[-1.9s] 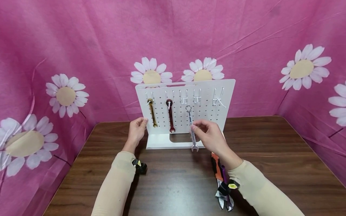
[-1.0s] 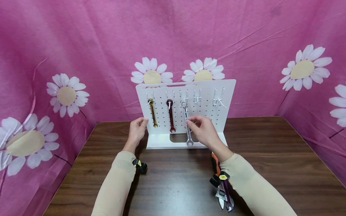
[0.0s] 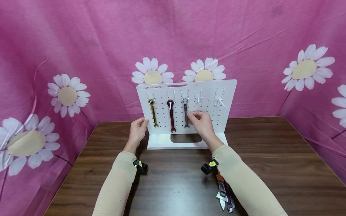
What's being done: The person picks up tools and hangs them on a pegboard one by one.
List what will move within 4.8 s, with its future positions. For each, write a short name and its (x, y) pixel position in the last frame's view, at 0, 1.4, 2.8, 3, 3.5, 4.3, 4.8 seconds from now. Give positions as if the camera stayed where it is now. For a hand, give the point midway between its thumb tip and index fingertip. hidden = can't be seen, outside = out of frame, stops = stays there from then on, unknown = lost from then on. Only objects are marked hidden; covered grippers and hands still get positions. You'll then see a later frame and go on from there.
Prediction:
right hand: (192, 114) (208, 130) (223, 157) (226, 163) (229, 176) (230, 184) (230, 184)

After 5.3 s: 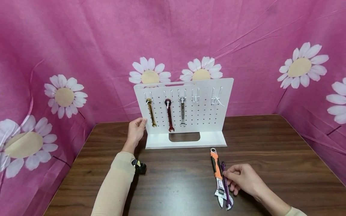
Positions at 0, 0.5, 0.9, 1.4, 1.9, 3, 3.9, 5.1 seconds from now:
purple combination wrench: (226, 185) (226, 178) (224, 166) (220, 146) (210, 134) (198, 119) (197, 111) (195, 108)
right hand: (228, 179) (229, 172) (226, 158) (224, 139) (214, 128) (202, 113) (201, 108) (222, 147)

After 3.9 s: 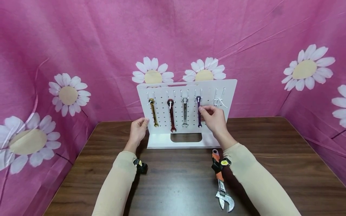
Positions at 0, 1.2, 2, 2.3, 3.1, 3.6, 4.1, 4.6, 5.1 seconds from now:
adjustable wrench with orange and black handle: (220, 178) (220, 178) (220, 178) (220, 178) (224, 178) (228, 167) (230, 159) (229, 143) (227, 132)
right hand: (204, 108) (224, 148) (226, 169) (223, 172) (226, 172) (229, 162) (230, 153) (232, 138) (230, 128)

